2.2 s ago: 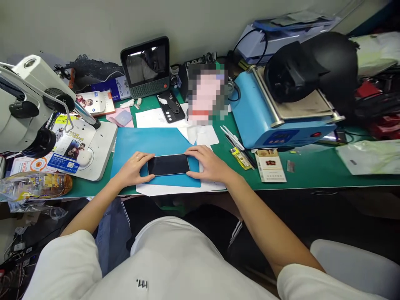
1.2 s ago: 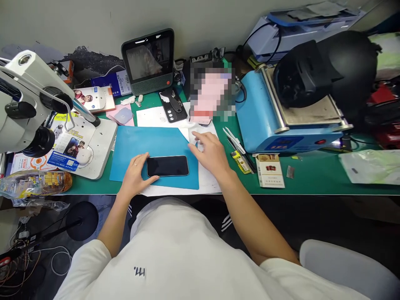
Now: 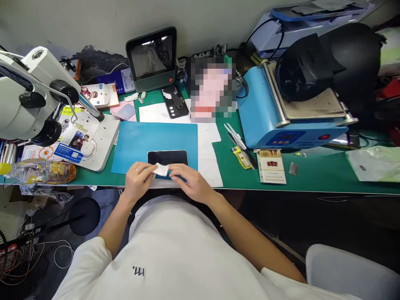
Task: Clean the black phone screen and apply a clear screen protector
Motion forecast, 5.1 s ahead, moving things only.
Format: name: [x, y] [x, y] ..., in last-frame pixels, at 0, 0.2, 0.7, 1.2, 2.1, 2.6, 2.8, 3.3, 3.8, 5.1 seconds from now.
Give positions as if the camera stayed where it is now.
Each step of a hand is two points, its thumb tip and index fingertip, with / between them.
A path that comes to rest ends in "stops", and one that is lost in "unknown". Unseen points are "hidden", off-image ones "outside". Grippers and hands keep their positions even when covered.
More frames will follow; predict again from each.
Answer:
white cleaning cloth: [161, 170] [146, 155] [162, 164] [156, 163] [155, 160] [156, 160] [159, 162] [157, 162] [160, 163] [167, 169]
left hand: [150, 168]/[156, 167] [140, 159]/[147, 155] [157, 170]/[162, 163] [154, 171]/[157, 160] [169, 183]/[167, 161] [175, 186]/[170, 162] [179, 193]/[172, 163] [177, 191]/[167, 160] [184, 196]/[173, 161] [161, 175]/[169, 165]
right hand: [175, 177]/[170, 178] [191, 162]/[186, 159] [193, 159]/[187, 153] [191, 160]/[185, 154] [182, 168]/[182, 147] [180, 168]/[182, 147] [181, 168]/[181, 148] [180, 168]/[181, 148] [180, 170]/[181, 147] [173, 172]/[166, 166]

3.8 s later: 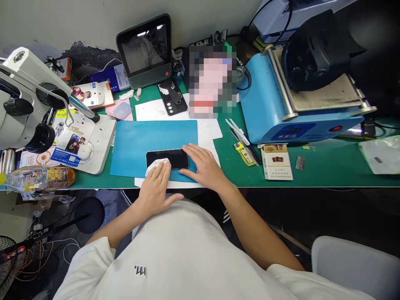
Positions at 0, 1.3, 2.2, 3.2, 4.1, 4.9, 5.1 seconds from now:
white cleaning cloth: [158, 165] [166, 170] [164, 162] stops
left hand: [184, 197]/[172, 162] [160, 177]/[168, 165] [165, 178]/[168, 163] [166, 175]/[169, 161] stops
right hand: [179, 170]/[180, 147] [172, 173]/[165, 167] [176, 174]/[166, 163] [177, 170]/[167, 161] stops

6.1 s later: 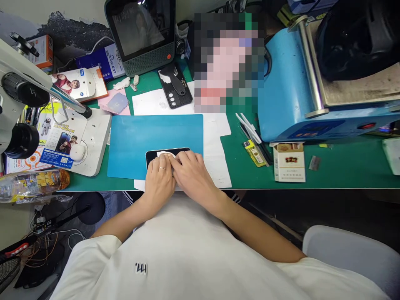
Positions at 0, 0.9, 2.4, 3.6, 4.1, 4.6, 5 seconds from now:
white cleaning cloth: [166, 155] [165, 153] [165, 155] [173, 157] [183, 151] [180, 159] [163, 163]
left hand: [169, 170]/[169, 155] [168, 167]/[169, 152] [169, 168]/[170, 156] [177, 171]/[175, 158] [187, 166]/[188, 152] [184, 172]/[179, 155] [165, 173]/[157, 156]
right hand: [178, 165]/[169, 158] [175, 161]/[168, 154] [174, 163]/[168, 159] [182, 167]/[176, 162] [192, 162]/[186, 156] [191, 167]/[183, 156] [190, 167]/[182, 156]

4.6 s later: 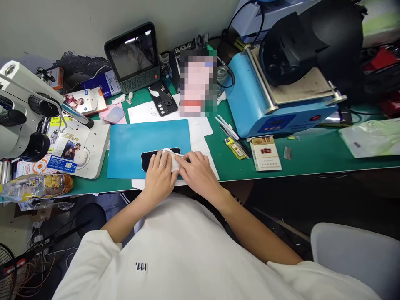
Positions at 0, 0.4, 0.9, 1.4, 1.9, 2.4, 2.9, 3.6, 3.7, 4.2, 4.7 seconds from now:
white cleaning cloth: [173, 158] [157, 162] [170, 161] [161, 154] [143, 161] [155, 159] [142, 157] [151, 158] [150, 157] [148, 158] [168, 166]
left hand: [176, 169]/[171, 155] [159, 171]/[152, 156] [166, 175]/[164, 159] [150, 172]/[151, 165] [134, 167]/[138, 158] [132, 166]/[137, 159] [131, 165]/[136, 158] [134, 166]/[139, 159] [134, 166]/[139, 160] stops
right hand: [182, 165]/[175, 156] [180, 163]/[173, 155] [186, 161]/[178, 154] [158, 173]/[160, 153] [141, 189]/[140, 165] [154, 178]/[155, 158] [141, 175]/[138, 159] [152, 176]/[154, 156] [150, 176]/[153, 156] [147, 176]/[149, 158] [165, 184]/[169, 165]

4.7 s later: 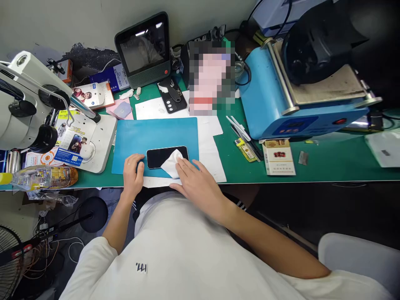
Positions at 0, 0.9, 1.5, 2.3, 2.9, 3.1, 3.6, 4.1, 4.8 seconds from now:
white cleaning cloth: [173, 163] [167, 151] [155, 156] [170, 147] [156, 160] [166, 158] [162, 147] [158, 160] [173, 154]
left hand: [142, 162]/[145, 157] [142, 161]/[144, 154] [166, 177]/[165, 158] [182, 165]/[172, 146] [173, 182]/[160, 161] [187, 182]/[172, 159] [179, 163]/[167, 145] [157, 166]/[157, 156] [153, 167]/[148, 147]
right hand: [170, 181]/[175, 162] [161, 172]/[169, 151] [152, 178]/[145, 161] [164, 170]/[159, 149] [159, 183]/[149, 165] [168, 182]/[161, 162] [162, 170]/[156, 148] [165, 171]/[157, 158] [174, 164]/[172, 149]

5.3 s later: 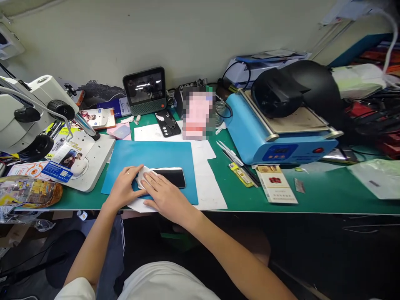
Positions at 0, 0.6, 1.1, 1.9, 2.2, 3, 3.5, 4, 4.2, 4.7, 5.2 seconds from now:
white cleaning cloth: [144, 176] [145, 178] [154, 177] [155, 154] [160, 160] [160, 160] [160, 160] [160, 160] [152, 160] [161, 160] [166, 156]
right hand: [143, 202]/[142, 181] [146, 206]/[142, 179] [163, 191]/[157, 179] [162, 155]/[160, 156] [151, 171]/[146, 174] [150, 171]/[146, 177] [151, 170]/[145, 175] [151, 169]/[144, 174] [160, 165]/[150, 168] [178, 160]/[165, 164] [180, 155]/[170, 152]

